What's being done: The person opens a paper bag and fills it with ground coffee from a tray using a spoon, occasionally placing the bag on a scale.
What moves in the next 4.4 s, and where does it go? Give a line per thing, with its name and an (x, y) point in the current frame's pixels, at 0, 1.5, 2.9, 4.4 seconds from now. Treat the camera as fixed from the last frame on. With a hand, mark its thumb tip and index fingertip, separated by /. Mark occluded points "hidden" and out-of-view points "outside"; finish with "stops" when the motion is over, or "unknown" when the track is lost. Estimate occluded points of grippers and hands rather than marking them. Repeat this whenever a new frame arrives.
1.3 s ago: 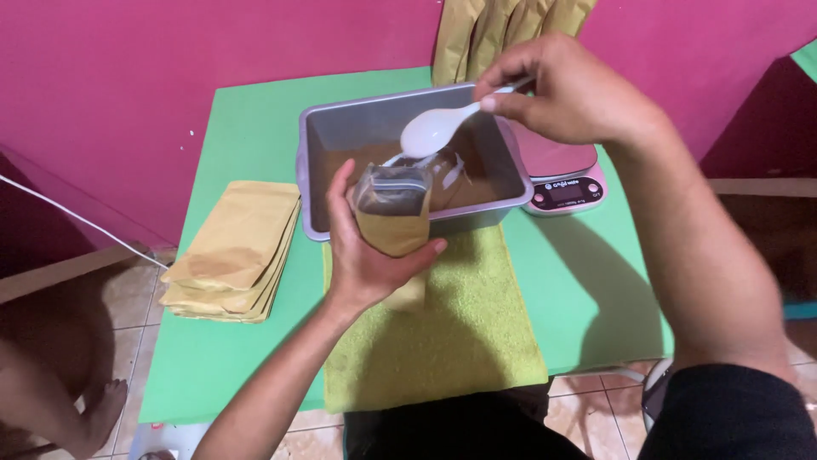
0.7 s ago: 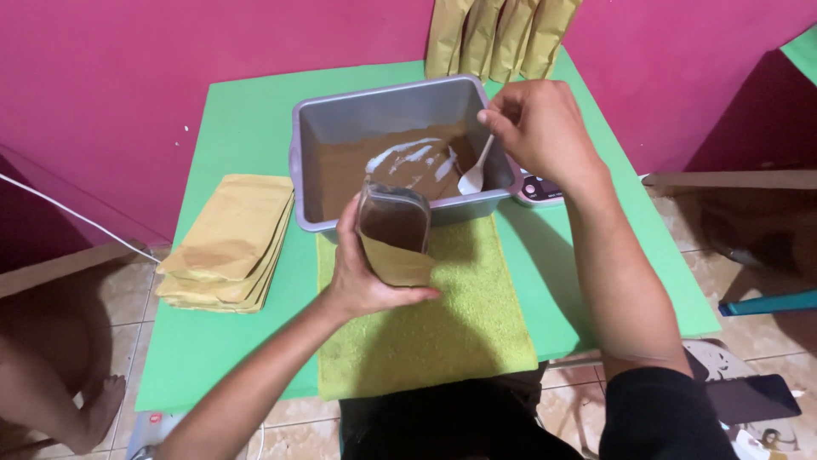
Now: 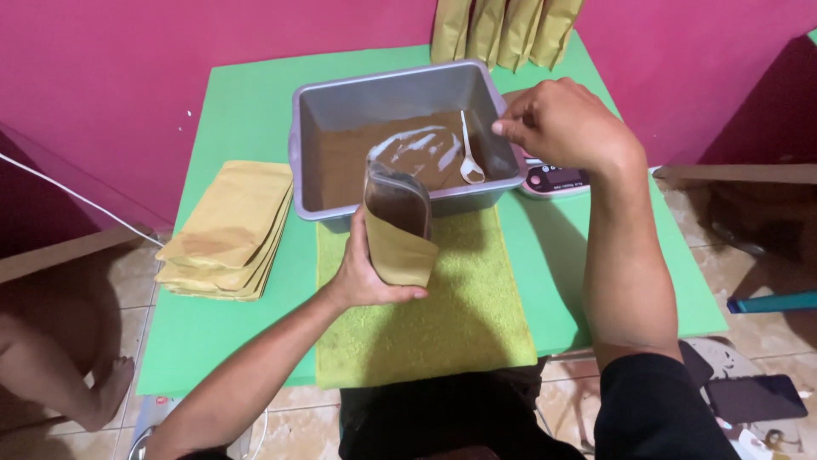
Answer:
right hand: (500, 124)/(503, 136) (471, 219)/(454, 210) (429, 186)/(453, 195) (434, 190)/(461, 203)

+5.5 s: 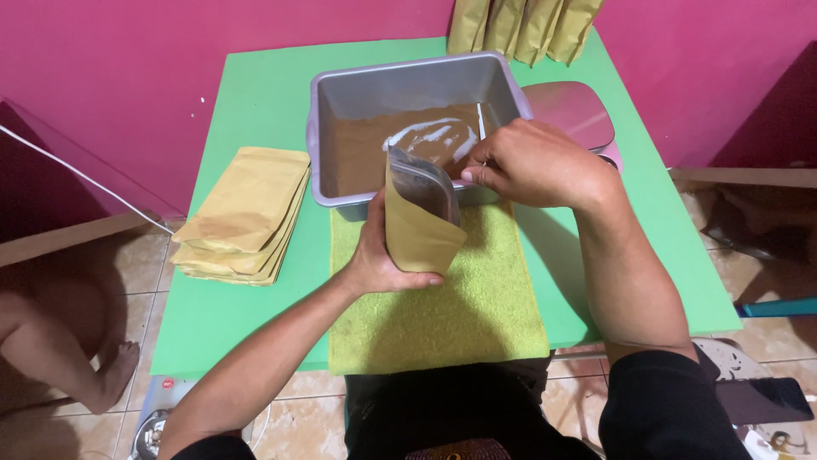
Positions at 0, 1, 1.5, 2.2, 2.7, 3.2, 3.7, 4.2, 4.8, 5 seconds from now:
open kraft paper bag: (423, 218) (423, 218) (423, 218) (417, 219) (413, 221) (415, 216) (418, 213) (412, 207) (359, 204) (357, 208)
white plastic spoon: (481, 125) (481, 125) (481, 125) (481, 125) (481, 125) (484, 154) (465, 153) (454, 100) (414, 125) (453, 103)
left hand: (437, 283)/(394, 178) (437, 279)/(400, 187) (436, 279)/(399, 187) (437, 280)/(392, 183) (439, 286)/(386, 176) (419, 290)/(331, 176) (465, 253)/(348, 150) (455, 234)/(348, 147) (404, 228)/(303, 129) (400, 234)/(304, 136)
right hand: (458, 174)/(486, 188) (713, 366)/(664, 368) (729, 393)/(689, 396) (466, 186)/(473, 193) (474, 152)/(476, 156) (474, 146)/(472, 139) (464, 128)/(481, 125) (481, 98)/(478, 106) (440, 135)/(434, 145) (479, 95)/(482, 106)

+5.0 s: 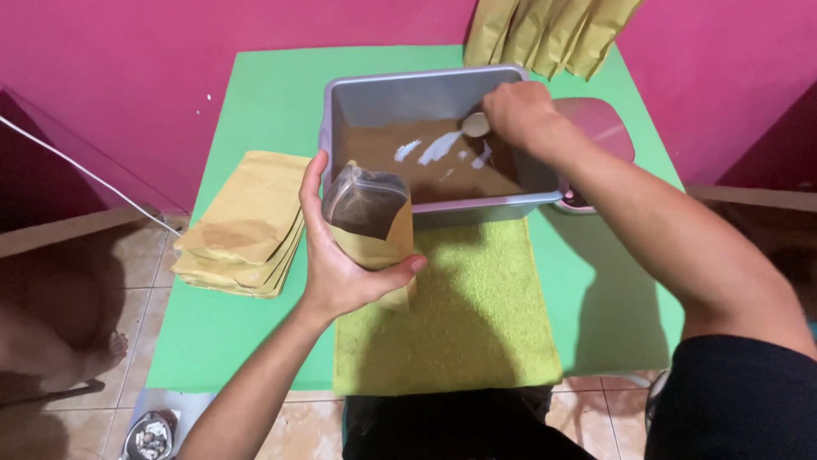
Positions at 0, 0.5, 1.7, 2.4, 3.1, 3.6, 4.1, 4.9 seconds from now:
open kraft paper bag: (373, 227) (370, 227) (390, 219) (397, 216) (425, 215) (363, 217) stops
white plastic spoon: (480, 123) (444, 165) (464, 145) (462, 141) (470, 162) (471, 121) (419, 149) (442, 126)
left hand: (419, 259)/(322, 152) (413, 252)/(324, 150) (433, 231)/(351, 137) (439, 231)/(355, 137) (471, 229)/(379, 125) (411, 242)/(312, 142) (407, 245)/(316, 148) (413, 247)/(327, 143)
right hand: (497, 108)/(499, 119) (454, 172)/(454, 173) (462, 134)/(474, 150) (489, 142)/(481, 143) (476, 157)/(450, 165) (491, 108)/(504, 118) (445, 155)/(437, 168) (449, 125)/(439, 128)

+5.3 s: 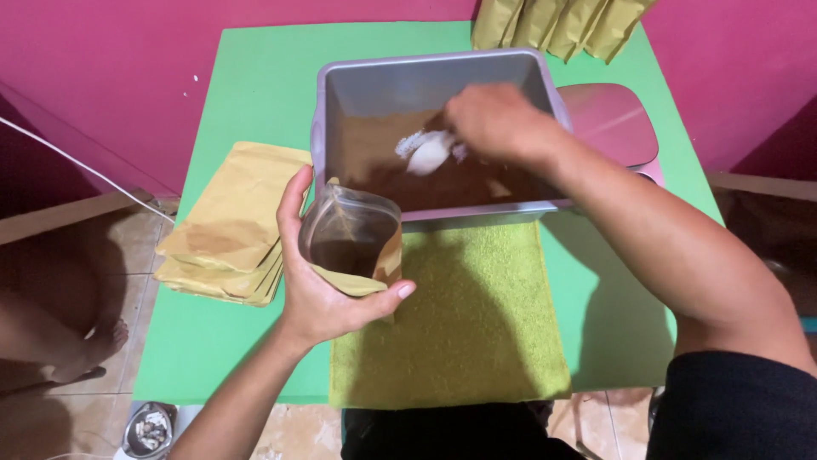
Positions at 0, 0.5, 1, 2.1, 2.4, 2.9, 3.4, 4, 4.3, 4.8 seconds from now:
open kraft paper bag: (354, 247) (355, 238) (394, 233) (420, 227) (435, 229) (450, 231) (408, 246) (405, 246) (417, 246) (367, 256)
white plastic spoon: (434, 152) (425, 187) (473, 143) (499, 129) (517, 95) (497, 162) (509, 101) (400, 130) (416, 143) (417, 130)
left hand: (406, 283)/(309, 168) (404, 270)/(310, 159) (440, 264)/(345, 143) (467, 249)/(374, 133) (481, 248)/(390, 135) (502, 250)/(400, 129) (461, 288)/(359, 172) (446, 318)/(366, 208) (444, 324)/(369, 208) (433, 314)/(396, 268)
right hand: (447, 124)/(435, 139) (427, 191)/(414, 190) (488, 137)/(483, 142) (524, 128)/(515, 129) (554, 93)/(541, 91) (513, 172)/(493, 167) (552, 91)/(552, 100) (415, 135)/(414, 135) (431, 144)/(424, 139) (430, 109)/(439, 128)

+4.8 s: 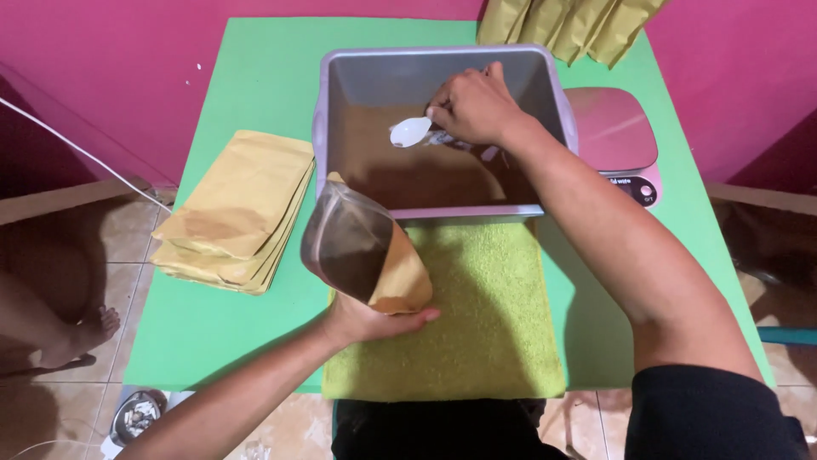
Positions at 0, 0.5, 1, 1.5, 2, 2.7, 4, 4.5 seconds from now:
open kraft paper bag: (365, 252) (380, 250) (392, 272) (372, 244) (376, 244) (377, 242) (399, 237) (416, 231)
white plastic spoon: (419, 128) (432, 148) (463, 142) (444, 140) (422, 149) (417, 172) (477, 117) (452, 132)
left hand: (430, 311)/(394, 265) (431, 313)/(395, 246) (430, 316)/(366, 209) (426, 297)/(392, 241) (429, 298)/(393, 241) (428, 293)/(376, 225) (433, 294)/(373, 220) (439, 289)/(376, 212)
right hand: (432, 107)/(441, 127) (435, 124)/(447, 125) (455, 102)/(470, 109) (449, 130)/(465, 129) (434, 132)/(449, 132) (411, 169)/(434, 167) (494, 104)/(486, 103) (471, 107)/(470, 111)

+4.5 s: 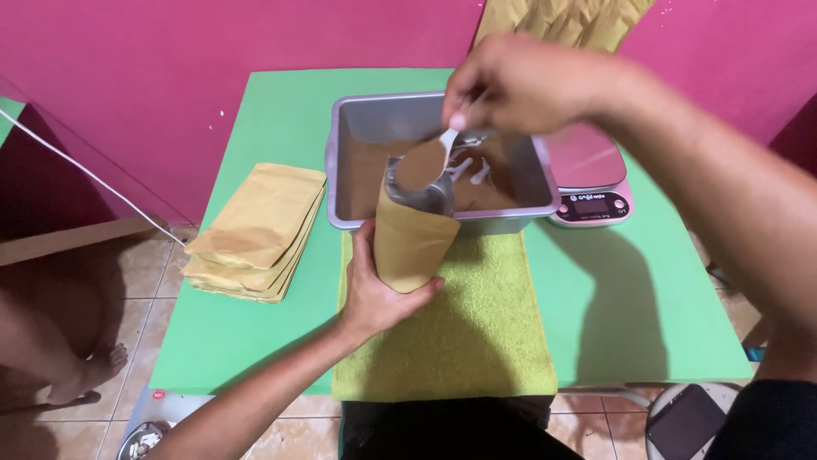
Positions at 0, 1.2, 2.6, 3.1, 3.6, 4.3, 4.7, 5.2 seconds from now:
open kraft paper bag: (415, 234) (388, 244) (382, 247) (395, 238) (430, 223) (437, 223) (431, 239) (450, 310)
white plastic spoon: (440, 146) (499, 155) (475, 155) (483, 148) (490, 107) (445, 168) (512, 163) (511, 195)
left hand: (436, 283)/(379, 219) (424, 286)/(362, 227) (424, 301)/(359, 227) (444, 271)/(353, 186) (476, 236)/(392, 158) (483, 242)/(398, 161) (477, 266)/(390, 183) (491, 342)/(411, 274)
right hand: (454, 125)/(454, 129) (493, 135)/(506, 142) (483, 145)/(484, 146) (495, 136)/(496, 141) (506, 94)/(500, 92) (458, 164)/(462, 157) (531, 137)/(527, 146) (531, 172)/(537, 186)

